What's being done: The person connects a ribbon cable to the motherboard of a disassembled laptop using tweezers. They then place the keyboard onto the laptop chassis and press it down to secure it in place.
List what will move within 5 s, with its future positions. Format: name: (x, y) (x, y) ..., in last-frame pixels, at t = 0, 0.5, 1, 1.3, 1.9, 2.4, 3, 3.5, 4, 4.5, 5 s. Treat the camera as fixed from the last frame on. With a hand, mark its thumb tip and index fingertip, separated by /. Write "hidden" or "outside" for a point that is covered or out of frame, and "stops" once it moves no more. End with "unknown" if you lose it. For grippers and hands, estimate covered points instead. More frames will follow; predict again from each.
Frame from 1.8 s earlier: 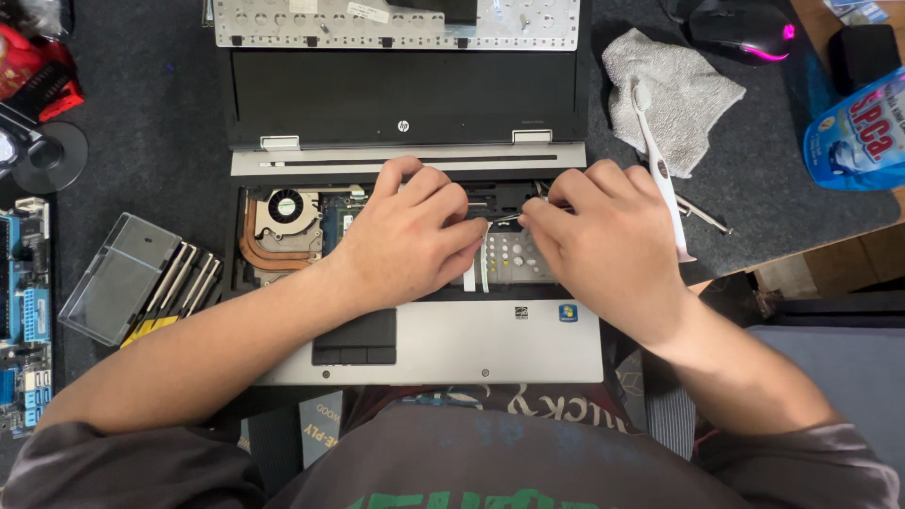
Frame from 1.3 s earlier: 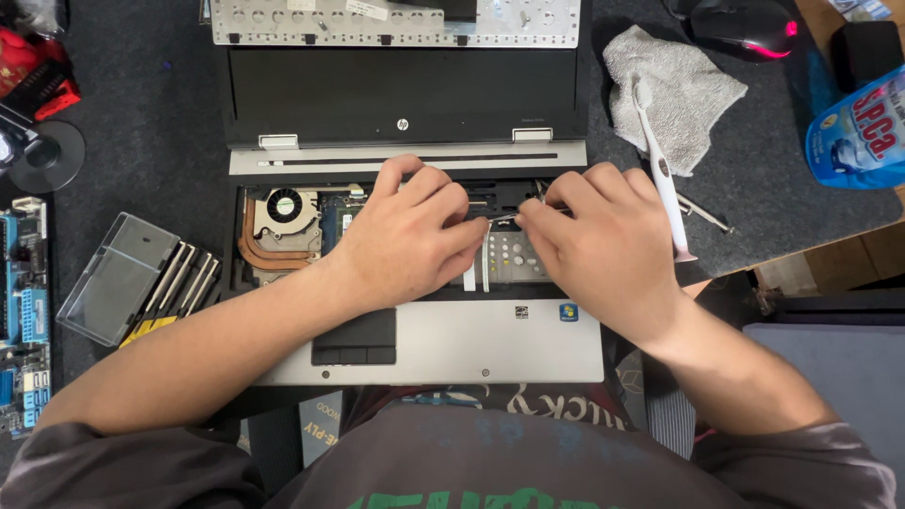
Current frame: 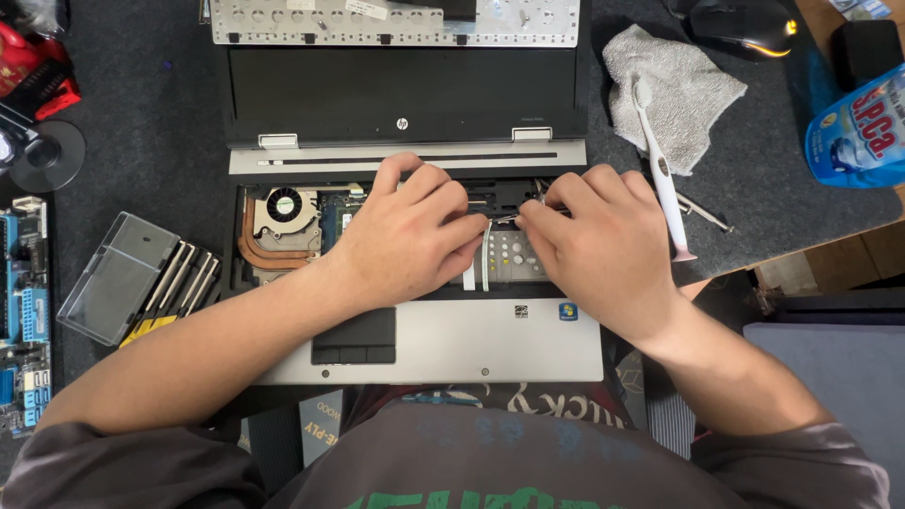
left hand: (483, 227)/(469, 226) (479, 225)/(478, 228) (481, 231)/(480, 229) (480, 233)/(480, 229) (478, 219)/(479, 214) (478, 206)/(470, 218) (477, 208)/(468, 214) stops

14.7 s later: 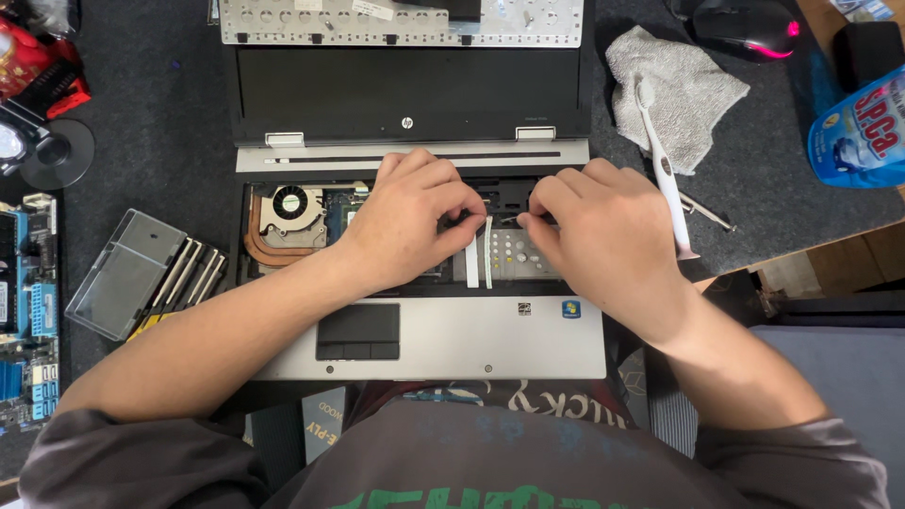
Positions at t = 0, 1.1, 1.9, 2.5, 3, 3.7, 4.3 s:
metal tweezers: (518, 221) (512, 217) (512, 218) (512, 217) (550, 211) (533, 210) (525, 210)
right hand: (527, 210)/(549, 218) (517, 212)/(540, 214) (517, 213)/(540, 216) (519, 216)/(541, 214) (549, 210)/(572, 206) (531, 208)/(539, 205) (527, 203)/(536, 207)

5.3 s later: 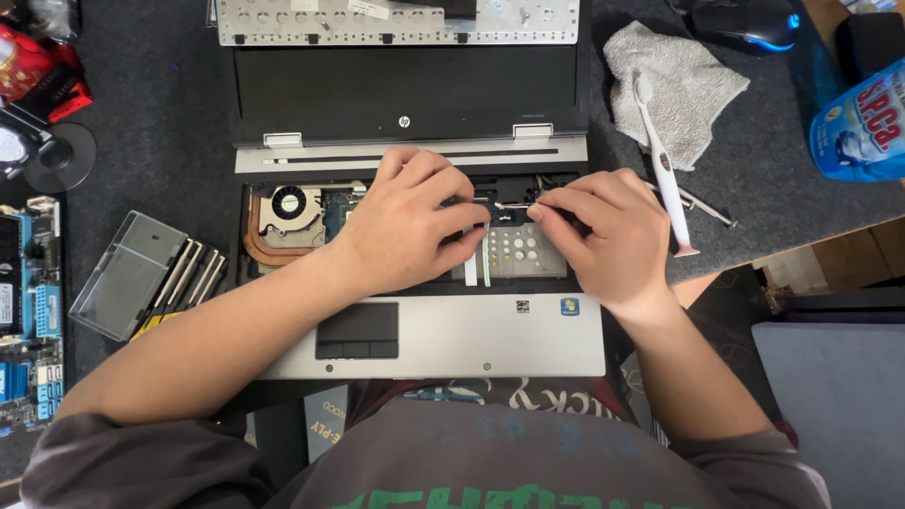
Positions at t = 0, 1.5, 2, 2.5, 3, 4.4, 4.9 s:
metal tweezers: (529, 206) (522, 208) (512, 211) (510, 215) (509, 214) (545, 202) (544, 208)
right hand: (538, 203)/(541, 199) (535, 199)/(540, 203) (529, 194)/(533, 201) (526, 198)/(529, 203) (524, 199)/(529, 204) (559, 199)/(562, 197) (554, 204)/(559, 201)

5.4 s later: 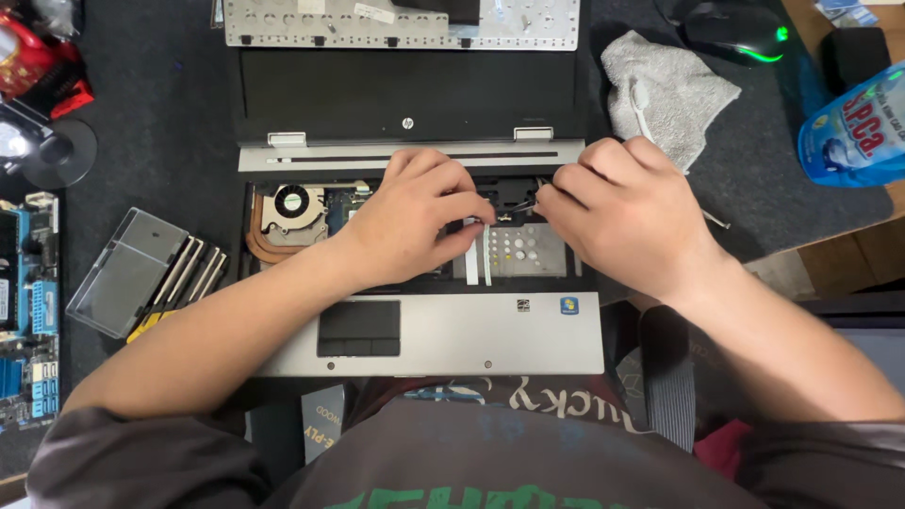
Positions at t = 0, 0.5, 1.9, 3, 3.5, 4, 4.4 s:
metal tweezers: (529, 206) (522, 211) (616, 179) (521, 212) (525, 219) (534, 222) (535, 220)
left hand: (478, 227)/(484, 223) (478, 230)/(475, 230) (486, 243)/(474, 221) (491, 244)/(477, 223) (494, 233)/(487, 233) (487, 229)/(482, 228) (487, 221)/(486, 219)
right hand: (548, 181)/(560, 202) (555, 183)/(557, 207) (619, 183)/(637, 172) (525, 204)/(534, 208) (530, 211)/(537, 212) (538, 220)/(543, 214) (540, 221)/(543, 210)

